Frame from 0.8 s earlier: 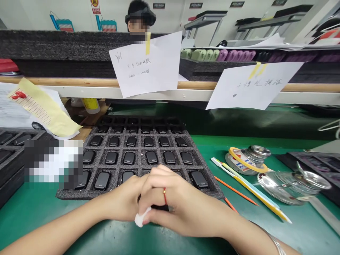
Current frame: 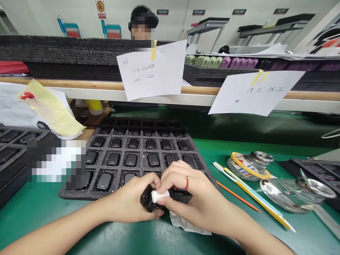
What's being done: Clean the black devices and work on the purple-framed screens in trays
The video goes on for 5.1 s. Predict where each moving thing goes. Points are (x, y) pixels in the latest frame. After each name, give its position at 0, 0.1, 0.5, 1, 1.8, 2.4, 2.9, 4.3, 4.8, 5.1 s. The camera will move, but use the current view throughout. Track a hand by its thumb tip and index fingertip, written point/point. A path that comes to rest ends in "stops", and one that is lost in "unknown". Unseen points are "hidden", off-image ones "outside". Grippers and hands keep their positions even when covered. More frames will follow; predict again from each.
stack of black smartwatch bodies: (151, 199) (151, 199) (150, 195) (148, 191) (153, 198) (152, 195) (155, 198) (154, 200) stops
small white sponge: (159, 196) (157, 194) (218, 157) (235, 194) stops
white and yellow toothbrush: (252, 193) (252, 193) (247, 188) (245, 185) (211, 182) (174, 179) (184, 167) (180, 167) (181, 171) (179, 178)
left hand: (161, 214)/(160, 194) (161, 213)/(160, 194) (160, 210)/(153, 192) (159, 200)/(161, 175) (162, 212)/(164, 194) (167, 226)/(164, 194) (168, 229)/(166, 203) (166, 219)/(166, 196) (165, 221)/(164, 199) (165, 217)/(165, 196)
right hand: (159, 194)/(162, 197) (156, 193)/(159, 197) (215, 155)/(228, 153) (251, 185)/(243, 187) unknown

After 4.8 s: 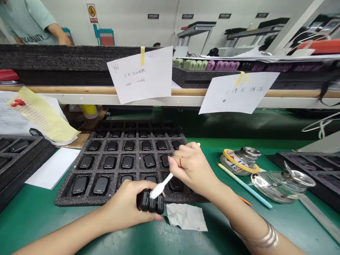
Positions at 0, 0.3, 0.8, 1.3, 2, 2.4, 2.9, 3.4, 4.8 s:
stack of black smartwatch bodies: (151, 203) (149, 202) (147, 198) (144, 200) (145, 209) (147, 210) (139, 190) (139, 191) (142, 198)
white and yellow toothbrush: (176, 170) (174, 177) (181, 159) (189, 158) (182, 184) (172, 169) (187, 171) (201, 163) (195, 175)
left hand: (162, 220)/(161, 198) (161, 217)/(161, 196) (159, 208)/(161, 191) (148, 199)/(158, 188) (140, 196)/(150, 167) (146, 199)/(150, 162) (154, 199)/(152, 178) (160, 205)/(151, 183) (143, 194)/(154, 188)
right hand: (165, 160)/(177, 179) (166, 158)/(178, 176) (173, 148)/(182, 168) (179, 149)/(191, 172) (177, 153)/(193, 177) (163, 156)/(179, 175) (181, 148)/(194, 172) (185, 147)/(198, 174) (181, 154)/(202, 180)

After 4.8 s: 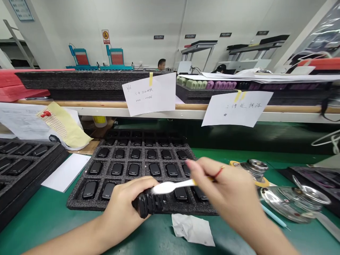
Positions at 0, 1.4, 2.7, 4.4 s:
stack of black smartwatch bodies: (149, 203) (149, 204) (147, 210) (147, 209)
white and yellow toothbrush: (198, 182) (200, 169) (190, 182) (217, 165)
left hand: (150, 200)/(161, 194) (157, 210)/(160, 198) (155, 209)/(164, 200) (153, 212)/(162, 200)
right hand: (185, 162)/(205, 188) (192, 153)/(205, 177) (186, 168)/(190, 186) (204, 161)/(217, 175)

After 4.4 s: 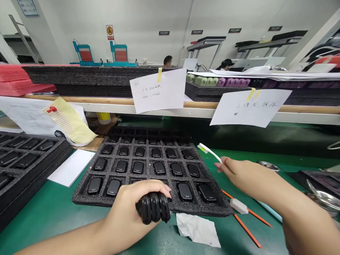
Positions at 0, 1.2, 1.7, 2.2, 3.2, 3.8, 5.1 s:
stack of black smartwatch bodies: (154, 208) (160, 216) (159, 214) (154, 207) (161, 219) (167, 205) (158, 197)
white and yellow toothbrush: (227, 166) (201, 193) (208, 191) (215, 194) (230, 198) stops
left hand: (160, 210)/(170, 199) (154, 204)/(163, 170) (157, 206)/(164, 169) (167, 218)/(172, 196) (180, 237)/(179, 203) (183, 248)/(170, 183) (175, 219)/(164, 189)
right hand: (214, 161)/(227, 176) (191, 187)/(184, 185) (192, 182)/(188, 186) unknown

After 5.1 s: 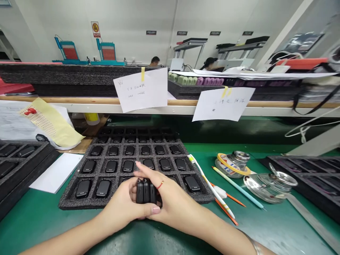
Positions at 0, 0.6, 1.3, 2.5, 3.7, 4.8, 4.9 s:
stack of black smartwatch bodies: (146, 193) (148, 191) (149, 194) (145, 190) (149, 208) (147, 204) (147, 204)
white and yellow toothbrush: (210, 185) (209, 179) (177, 163) (200, 152) (211, 187) stops
left hand: (161, 211)/(153, 185) (161, 210)/(156, 182) (162, 212)/(159, 184) (160, 207)/(152, 177) (159, 225)/(160, 197) (160, 220)/(161, 200) (159, 220)/(161, 200)
right hand: (144, 210)/(139, 159) (202, 169)/(204, 176) (163, 158)/(171, 173) (188, 145)/(192, 159) (146, 209)/(134, 176) (145, 206)/(124, 181) (146, 209)/(124, 182)

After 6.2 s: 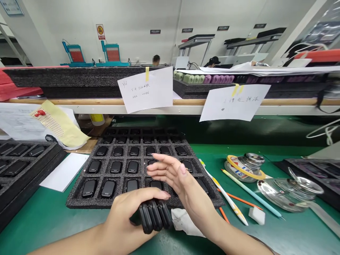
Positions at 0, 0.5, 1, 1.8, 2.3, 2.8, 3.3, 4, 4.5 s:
stack of black smartwatch bodies: (155, 215) (154, 217) (155, 210) (157, 207) (153, 209) (150, 206) (152, 216) (147, 202) (145, 200)
left hand: (158, 218)/(167, 196) (165, 219)/(171, 200) (167, 233)/(145, 166) (160, 203)/(170, 189) (167, 211)/(173, 196) (167, 224)/(166, 191) (164, 219)/(173, 199) (155, 192)/(161, 184) (146, 184)/(160, 181)
right hand: (180, 162)/(153, 157) (154, 209)/(139, 174) (137, 243)/(153, 156) (143, 225)/(154, 158) (144, 220)/(148, 162) (153, 248)/(156, 161) (156, 192)/(145, 164) (146, 212)/(139, 169) (152, 200)/(158, 201)

